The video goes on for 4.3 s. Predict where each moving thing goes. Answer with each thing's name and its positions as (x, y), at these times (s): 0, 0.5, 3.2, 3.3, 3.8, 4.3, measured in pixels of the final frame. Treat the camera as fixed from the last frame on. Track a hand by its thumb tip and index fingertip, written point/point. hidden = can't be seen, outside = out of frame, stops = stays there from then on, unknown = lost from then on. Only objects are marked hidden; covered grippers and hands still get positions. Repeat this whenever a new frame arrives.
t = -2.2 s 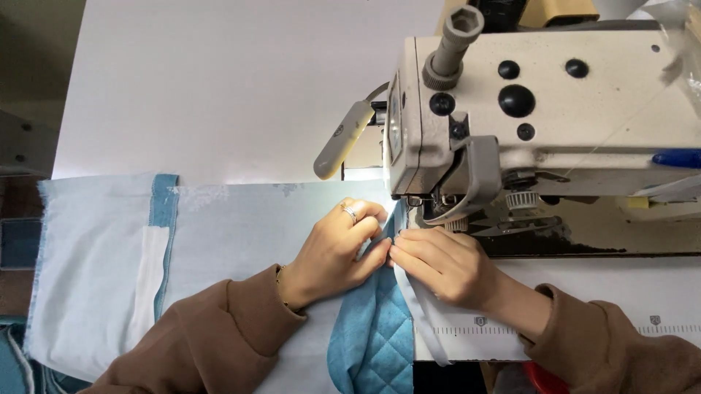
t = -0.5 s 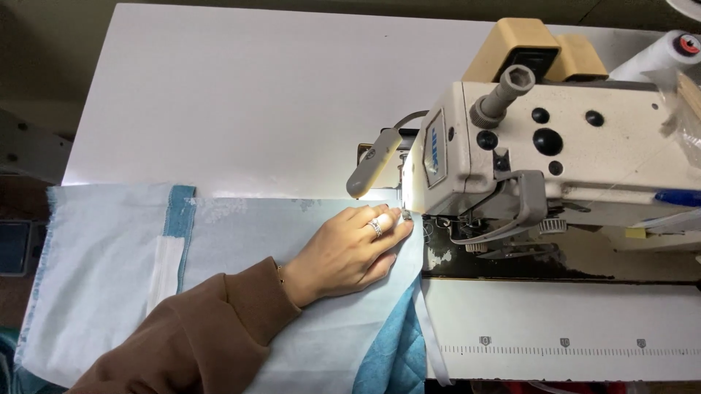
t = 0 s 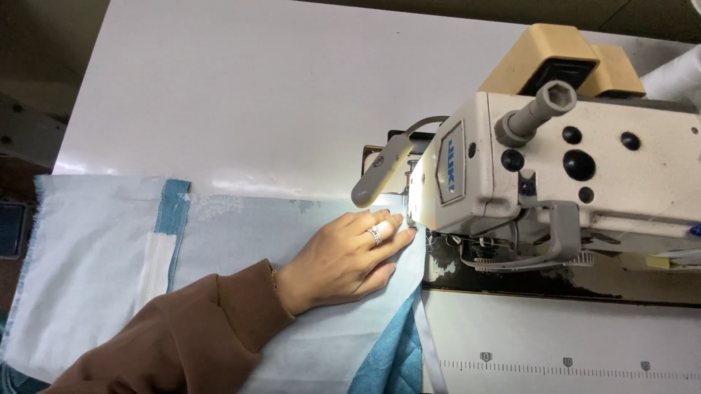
light blue zippered fabric cover: (219, 268) (214, 261) (231, 342) (233, 351) (239, 356) (236, 340)
long white piping strip: (428, 345) (428, 345) outside outside outside outside
left hand: (394, 265)/(412, 232) (393, 263)/(413, 234) outside outside outside outside

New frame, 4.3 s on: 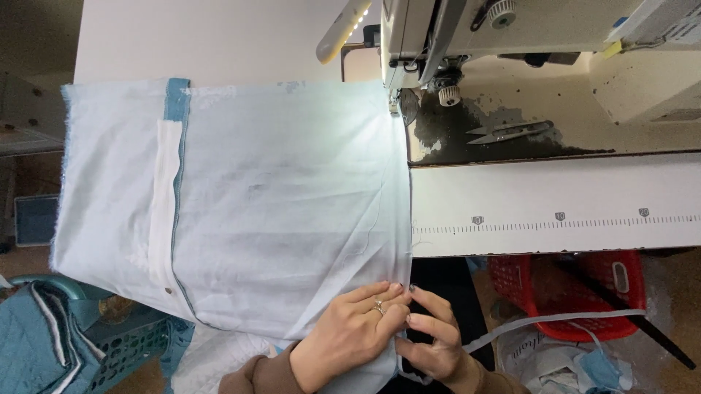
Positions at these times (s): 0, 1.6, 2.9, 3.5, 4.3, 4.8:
light blue zippered fabric cover: (241, 217) (232, 136) (235, 155) (234, 163) (250, 200) (250, 201)
long white piping strip: (411, 372) hidden hidden (430, 312) (408, 337) (407, 336)
left hand: (409, 317)/(401, 311) (370, 17)/(374, 18) (220, 175)/(188, 135) (384, 339)/(376, 314) (401, 351)/(385, 370) (404, 362)/(388, 321)
right hand: (393, 335)/(414, 320) (404, 245)/(388, 232) unknown

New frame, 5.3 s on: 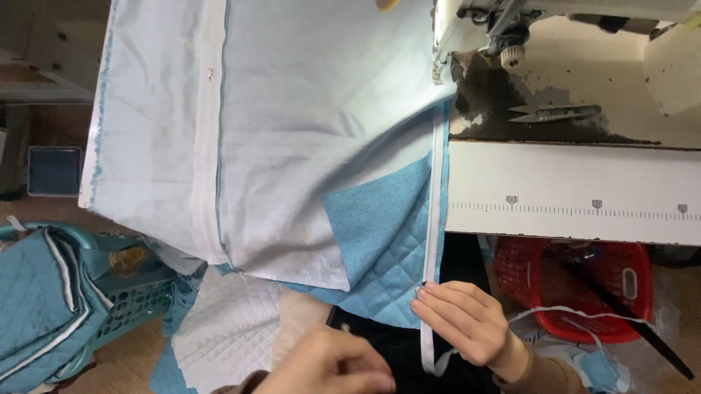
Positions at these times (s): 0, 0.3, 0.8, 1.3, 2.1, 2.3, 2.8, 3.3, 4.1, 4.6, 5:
light blue zippered fabric cover: (274, 142) (273, 130) (282, 125) (281, 129) (277, 149) (283, 156) (273, 143) (283, 138) (270, 69) (265, 20) (266, 14)
long white piping strip: (428, 279) (427, 268) (515, 298) (513, 294) (502, 302) (496, 308) (498, 295) (510, 314) (527, 236) (438, 120) (446, 100)
left hand: (394, 366)/(387, 362) (377, 214)/(342, 193) (438, 308)/(428, 315) (417, 299)/(428, 289) (378, 281)/(384, 274) (280, 263)/(282, 266) (314, 273)/(319, 243) (237, 87)/(231, 58) (442, 8)/outside outside outside
right hand: (421, 310)/(413, 301) (420, 314)/(411, 305) (428, 326)/(437, 325) (420, 307)/(441, 298) (423, 320)/(421, 319) (427, 326)/(424, 327) (414, 322)/(415, 318) (421, 333)/(416, 325) (447, 279)/(429, 255) (434, 131)/(425, 147) (435, 108)/(425, 99)

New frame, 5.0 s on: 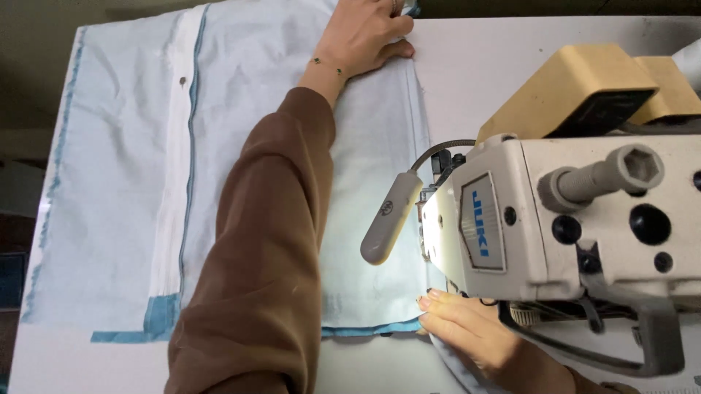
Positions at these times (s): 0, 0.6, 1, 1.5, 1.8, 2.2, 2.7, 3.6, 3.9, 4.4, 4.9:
light blue zippered fabric cover: (230, 164) (240, 199) (234, 199) (241, 201) (241, 202) (241, 204) (238, 207) (233, 206) (228, 192) (229, 163) (226, 155)
long white piping strip: (455, 361) outside outside outside outside outside outside (451, 393) (454, 392) (462, 362) (460, 352)
metal thread snips: (556, 285) (556, 285) (556, 285) (512, 296) (485, 303) (455, 309) (446, 313) hidden hidden hidden hidden
left hand: (415, 47)/(388, 34) (419, 333)/(427, 316) (419, 327)/(426, 318) (415, 319)/(427, 320) (426, 309)/(422, 319) (429, 322)/(429, 312) (434, 332)/(434, 304) (411, 293)/(391, 310) (427, 222)/(428, 178) (405, 166)/(401, 158) (416, 161)/(394, 143)
right hand: (436, 333)/(423, 316) outside outside (568, 299)/(545, 276) (529, 308)/(489, 288) (460, 322)/(453, 297) (451, 321)/(455, 316) (440, 339)/(426, 323) (443, 355)/(424, 330) (440, 295)/(421, 277) (437, 286)/(424, 264)

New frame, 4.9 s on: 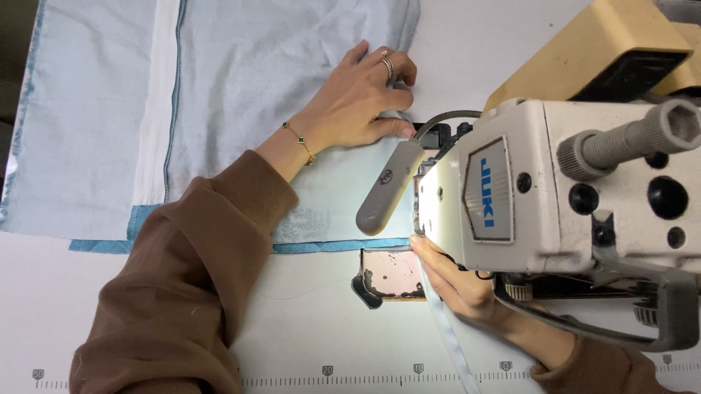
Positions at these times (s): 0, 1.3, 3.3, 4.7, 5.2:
light blue zippered fabric cover: (214, 115) (214, 339) (196, 363) (187, 359) (207, 363)
long white piping strip: (447, 328) (493, 342) (493, 342) (498, 366) (493, 360)
left hand: (417, 134)/(394, 115) outside (426, 290)/(411, 281) (423, 279)/(419, 292) (428, 277)/(422, 291)
right hand: (429, 263)/(417, 241) outside outside (505, 383)/(470, 368) (480, 338)/(453, 323)

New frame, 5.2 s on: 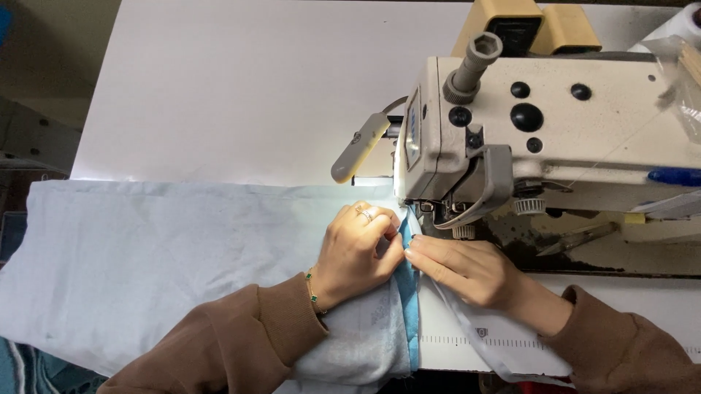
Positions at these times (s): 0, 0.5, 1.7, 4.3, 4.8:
light blue zippered fabric cover: (208, 274) (218, 271) (209, 244) (275, 287) (288, 276)
long white piping strip: (460, 315) (459, 332) (435, 313) (421, 341) (420, 341)
left hand: (396, 232)/(390, 243) (405, 232)/(397, 242) (372, 237)/(395, 214) unknown
right hand: (429, 270)/(410, 262) (417, 284)/(396, 273) (421, 232)/(407, 217) outside/(407, 383) (394, 383)/(406, 372)

